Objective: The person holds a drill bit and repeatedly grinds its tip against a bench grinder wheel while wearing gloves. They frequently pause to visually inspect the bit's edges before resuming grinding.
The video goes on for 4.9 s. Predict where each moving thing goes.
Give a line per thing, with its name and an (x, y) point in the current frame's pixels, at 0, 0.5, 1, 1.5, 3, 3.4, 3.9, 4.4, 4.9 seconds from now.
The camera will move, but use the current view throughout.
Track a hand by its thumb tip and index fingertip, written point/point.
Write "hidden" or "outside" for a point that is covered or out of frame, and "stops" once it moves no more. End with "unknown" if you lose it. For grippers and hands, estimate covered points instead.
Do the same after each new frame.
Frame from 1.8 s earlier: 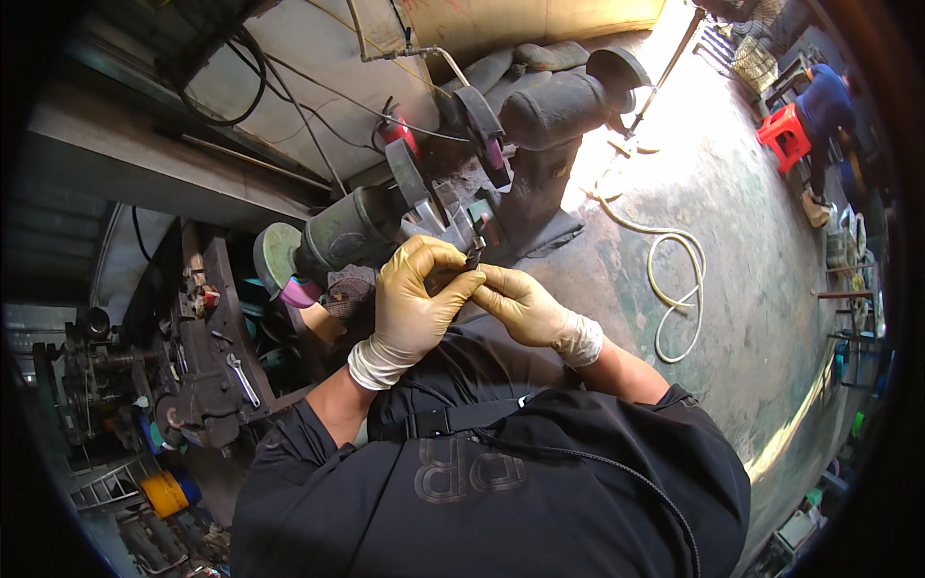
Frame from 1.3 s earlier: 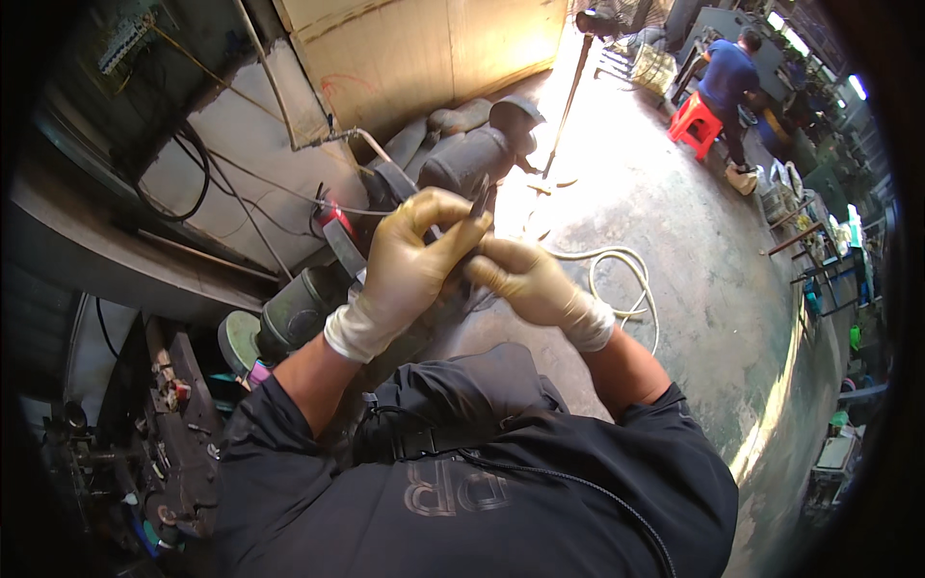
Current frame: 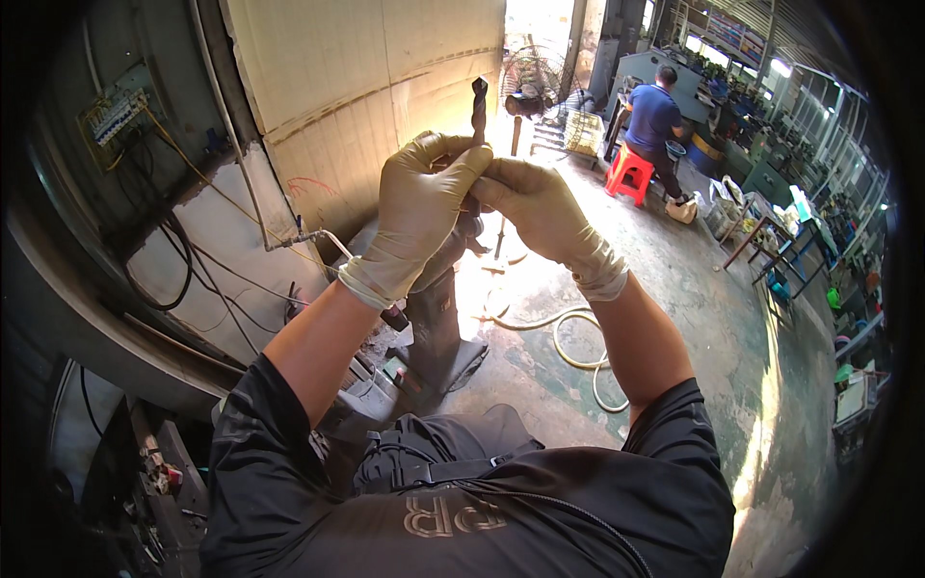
black twist drill bit: (478, 134) (476, 119) (472, 114) (478, 113) (480, 112) (478, 112) (474, 111) (469, 110) (465, 108)
left hand: (486, 151)/(487, 153) (485, 132)/(484, 137) (482, 131)/(481, 133) (483, 134)/(484, 130) (481, 133)/(484, 132) (478, 128)/(483, 129) (477, 130)/(485, 130) (472, 129)/(478, 128) (469, 128)/(475, 127)
right hand: (479, 183)/(463, 185) (473, 164)/(460, 166) (468, 162)/(457, 158) (467, 162)/(469, 158) (471, 167)/(467, 158) (468, 163)/(463, 153) (479, 161)/(457, 153) (474, 158)/(455, 150) unknown

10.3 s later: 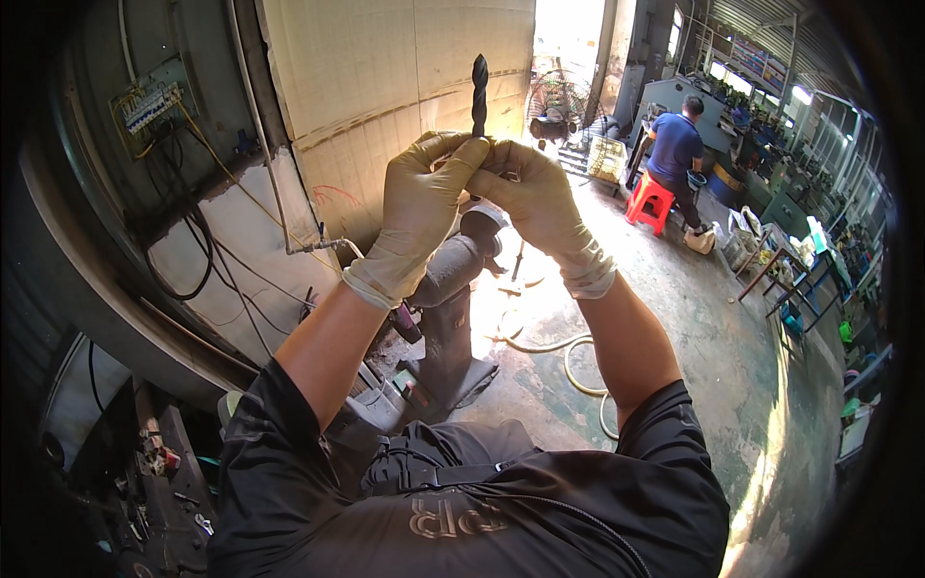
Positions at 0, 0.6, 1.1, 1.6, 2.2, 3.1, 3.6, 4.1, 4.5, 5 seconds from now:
black twist drill bit: (478, 126) (480, 126) (445, 201) (401, 416) (386, 415) (382, 409) stops
left hand: (481, 143)/(483, 145) (480, 142)/(483, 145) (445, 218)/(453, 212) (401, 418)/(405, 414) (384, 415)/(387, 411) (377, 411)/(381, 410) (376, 410)/(383, 411) (377, 409)/(384, 411) (378, 410)/(385, 412) (377, 403)/(383, 402)
right hand: (473, 177)/(467, 166) (469, 178)/(475, 169) (437, 265)/(454, 253) (403, 428)/(398, 428) (387, 426)/(388, 431) (380, 424)/(380, 430) (381, 427)/(380, 431) (381, 426)/(381, 431) (382, 426)/(382, 431) (381, 421)/(379, 424)

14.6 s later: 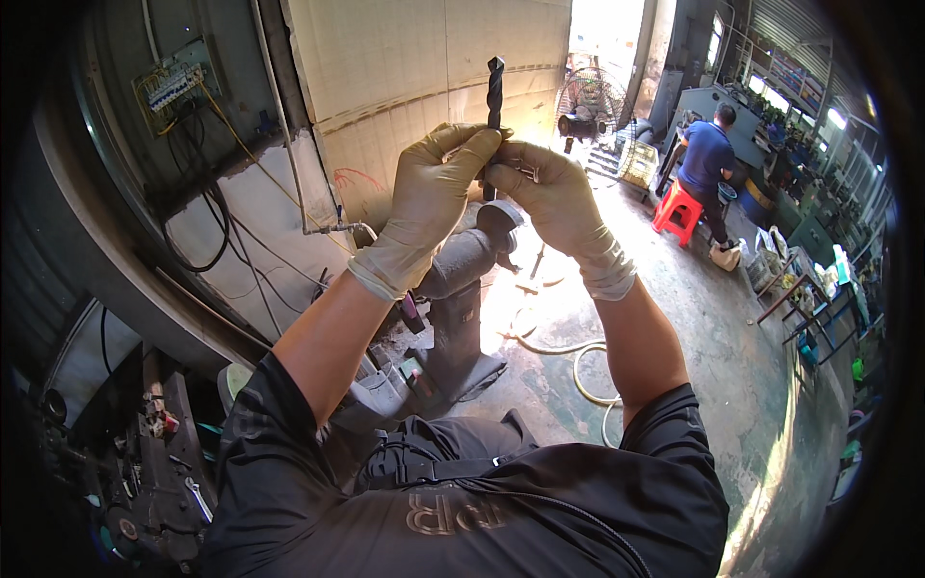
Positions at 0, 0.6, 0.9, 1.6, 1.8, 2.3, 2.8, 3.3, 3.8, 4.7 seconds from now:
black twist drill bit: (493, 124) (493, 124) (491, 120) (472, 141) (426, 275) (398, 402) (380, 401) stops
left hand: (493, 137)/(501, 139) (487, 132)/(498, 138) (483, 129)/(493, 135) (463, 147)/(476, 149) (420, 281)/(435, 276) (393, 403)/(399, 403) (379, 403)/(380, 397) (373, 397)/(373, 392) (374, 398)/(377, 396) (375, 396)/(380, 397)
right hand: (496, 171)/(484, 156) (487, 172)/(484, 156) (481, 170)/(487, 159) (460, 193)/(471, 180) (422, 324)/(430, 309) (396, 419)/(394, 421) (379, 413)/(378, 416) stops

